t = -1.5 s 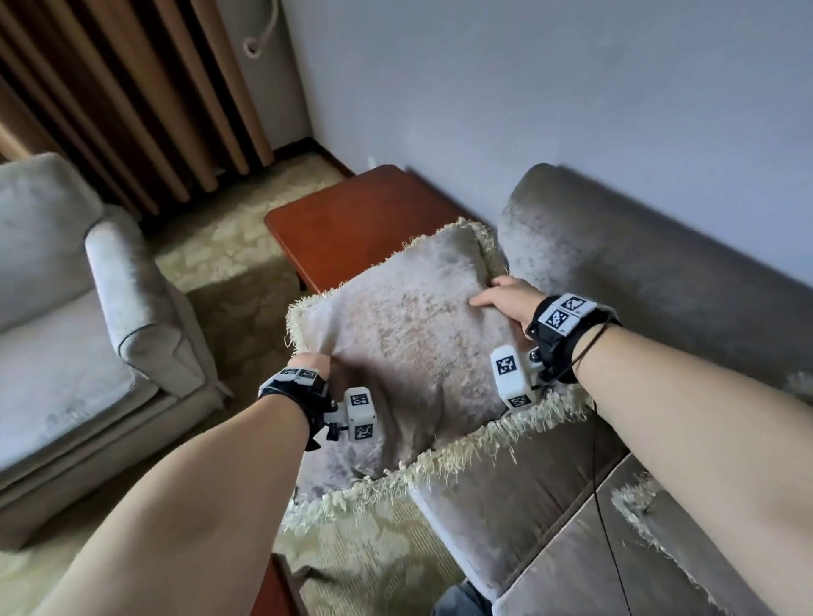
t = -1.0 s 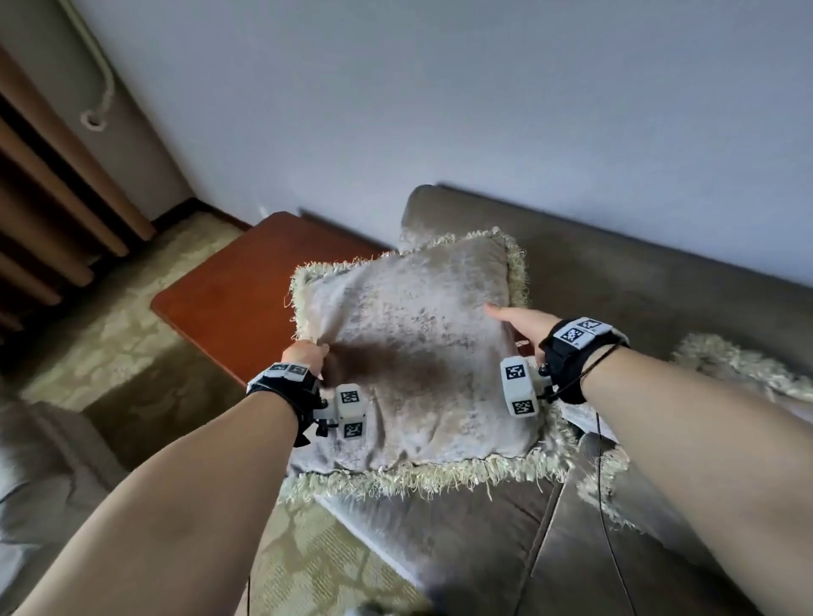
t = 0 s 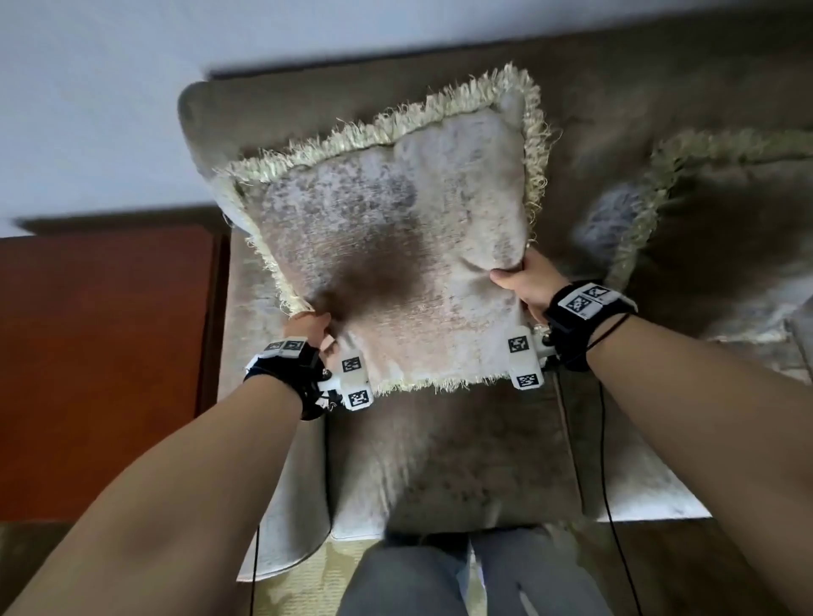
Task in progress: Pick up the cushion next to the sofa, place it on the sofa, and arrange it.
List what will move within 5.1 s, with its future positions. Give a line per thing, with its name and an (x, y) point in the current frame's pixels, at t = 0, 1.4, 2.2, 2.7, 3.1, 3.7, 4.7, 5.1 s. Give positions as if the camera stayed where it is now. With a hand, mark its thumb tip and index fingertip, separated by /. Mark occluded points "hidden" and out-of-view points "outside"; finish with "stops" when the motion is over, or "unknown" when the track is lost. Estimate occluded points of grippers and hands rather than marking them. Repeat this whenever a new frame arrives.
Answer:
fringed taupe velvet cushion: (404, 248) (435, 272) (437, 263) (436, 265) (434, 260) (437, 253) stops
left hand: (327, 319)/(329, 318) (344, 308)/(343, 298) (356, 318)/(354, 298) (347, 295)/(337, 285) (405, 258)/(396, 227) (395, 232)/(370, 198) (408, 328)/(424, 336) (380, 308)/(387, 316)
right hand: (488, 279)/(490, 263) (512, 302)/(511, 297) (520, 292)/(526, 280) (505, 282)/(544, 252) (456, 268)/(446, 225) (476, 229)/(481, 193) (443, 326)/(430, 328) (487, 300)/(477, 301)

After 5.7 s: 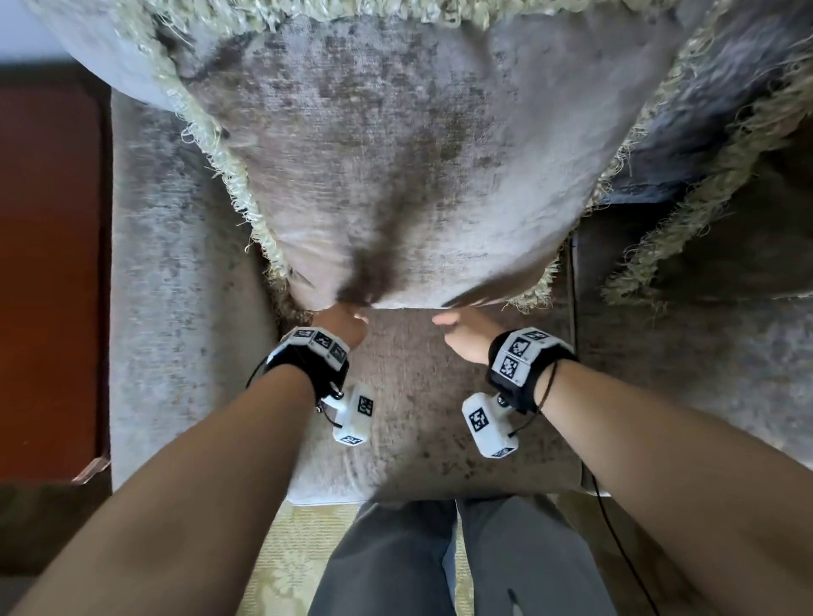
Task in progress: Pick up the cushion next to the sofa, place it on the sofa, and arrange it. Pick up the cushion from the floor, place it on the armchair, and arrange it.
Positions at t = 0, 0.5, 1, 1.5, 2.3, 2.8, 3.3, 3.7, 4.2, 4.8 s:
fringed taupe velvet cushion: (419, 146) (408, 163) (411, 150) (412, 160) (418, 158) (450, 197) (450, 197) hidden hidden hidden
left hand: (361, 321)/(363, 321) (369, 305)/(359, 305) (318, 293)/(307, 302) (303, 298)/(292, 295) (329, 333)/(318, 334) (65, 486)/(49, 444) outside outside outside outside
right hand: (453, 332)/(431, 320) (477, 313)/(459, 291) (487, 299)/(516, 303) (520, 291)/(529, 285) (460, 319)/(478, 312) (249, 335)/(260, 318) unknown

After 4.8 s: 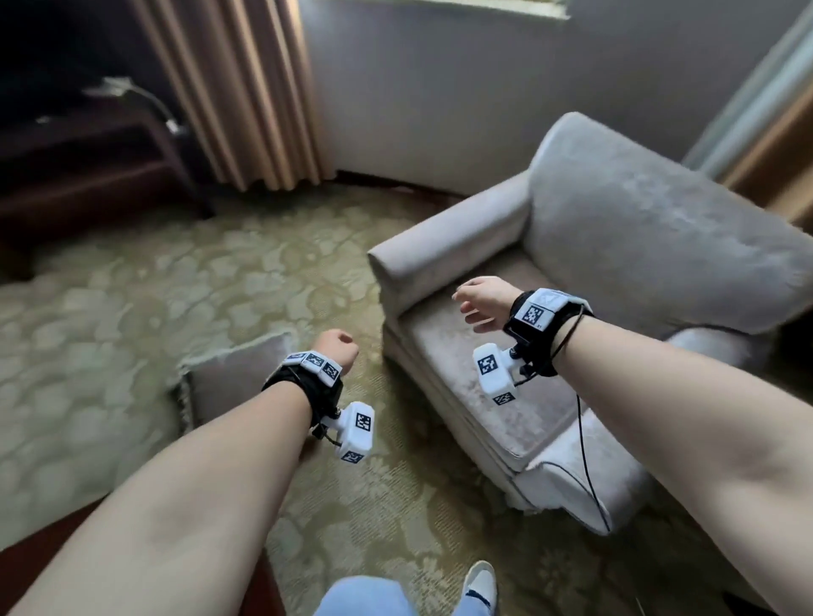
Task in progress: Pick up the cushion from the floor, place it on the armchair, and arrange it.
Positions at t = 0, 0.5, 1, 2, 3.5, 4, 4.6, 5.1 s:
fringed taupe velvet cushion: (235, 385) (235, 385) (235, 385) (245, 387) (203, 249) (271, 157) (480, 177) (529, 206)
left hand: (352, 349)/(352, 342) (201, 341)/(203, 342) (163, 351)/(164, 355) (202, 399)/(190, 412) (143, 252)/(140, 267) (210, 142)/(210, 154) (421, 138)/(416, 146) (492, 164)/(486, 167)
right hand: (451, 301)/(455, 303) (269, 285)/(270, 287) (239, 305)/(241, 308) (271, 365)/(287, 365) (258, 228)/(269, 243) (341, 141)/(351, 159) (560, 184)/(564, 207) (621, 222)/(619, 237)

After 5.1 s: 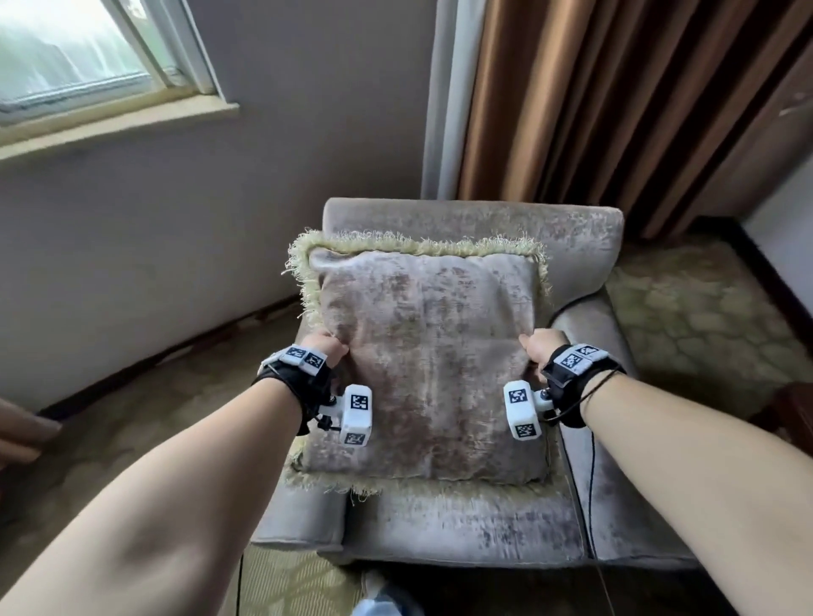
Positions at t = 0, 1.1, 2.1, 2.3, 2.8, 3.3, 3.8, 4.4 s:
fringed taupe velvet cushion: (426, 362) (462, 295) (463, 305) (462, 307) (462, 310) (461, 309) (459, 302) (463, 309)
left hand: (347, 350)/(337, 353) (409, 317)/(413, 308) (409, 341)/(411, 328) (410, 333)/(412, 326) (409, 333)/(408, 340) (413, 291)/(404, 274) (441, 284)/(438, 268) (449, 292)/(440, 271)
right hand: (536, 325)/(535, 333) (527, 315)/(537, 320) (525, 332)/(533, 339) (522, 334)/(526, 347) (525, 327)/(532, 331) (504, 299)/(511, 276) (476, 294)/(468, 270) (500, 288)/(505, 272)

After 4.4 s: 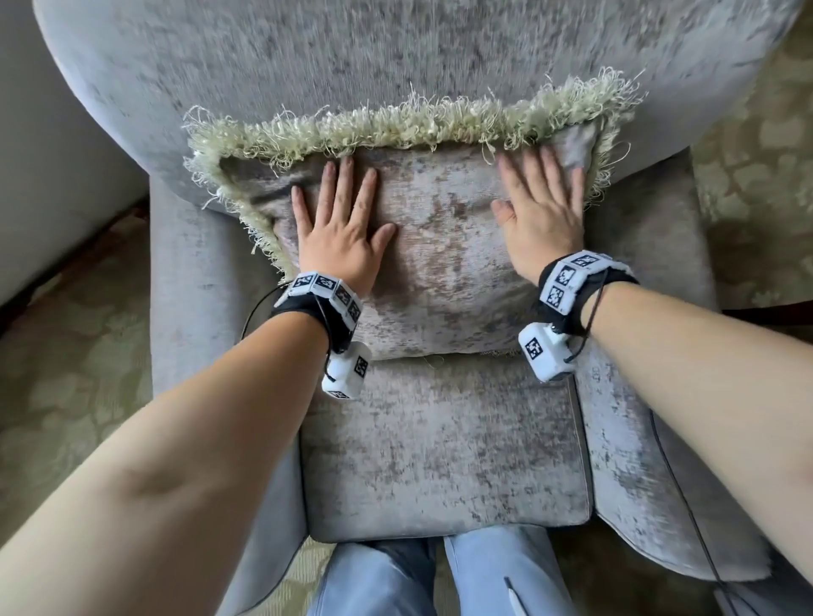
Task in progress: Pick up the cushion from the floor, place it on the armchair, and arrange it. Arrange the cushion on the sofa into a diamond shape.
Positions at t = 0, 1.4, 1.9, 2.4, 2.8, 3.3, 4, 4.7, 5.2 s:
fringed taupe velvet cushion: (426, 235) (417, 230) (412, 230) (412, 222) (409, 224) (413, 252) (413, 252) hidden hidden
left hand: (391, 222)/(367, 171) (369, 298)/(380, 302) (374, 379)/(385, 379) (364, 352)/(357, 329) (352, 362)/(347, 351) (387, 350)/(378, 349) outside unknown
right hand: (498, 198)/(508, 155) (474, 298)/(465, 299) (452, 374)/(437, 356) (486, 362)/(489, 351) (494, 358)/(503, 344) (524, 347)/(531, 318) outside unknown

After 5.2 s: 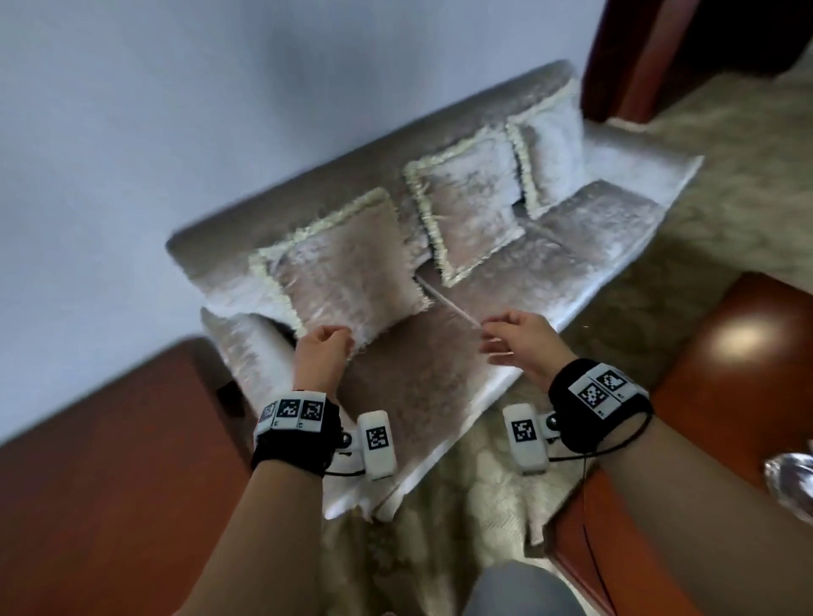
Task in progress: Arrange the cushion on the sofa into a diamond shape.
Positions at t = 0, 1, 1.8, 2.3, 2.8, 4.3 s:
left hand: (345, 333)/(353, 333) (613, 154)/(616, 152) (587, 110)/(585, 111) (580, 131)/(574, 134) (561, 163)/(551, 170) (551, 133)/(554, 128)
right hand: (483, 327)/(482, 322) (688, 178)/(683, 166) (650, 91)/(645, 86) (606, 92)/(602, 90) (579, 108)/(567, 105) (588, 90)/(590, 93)

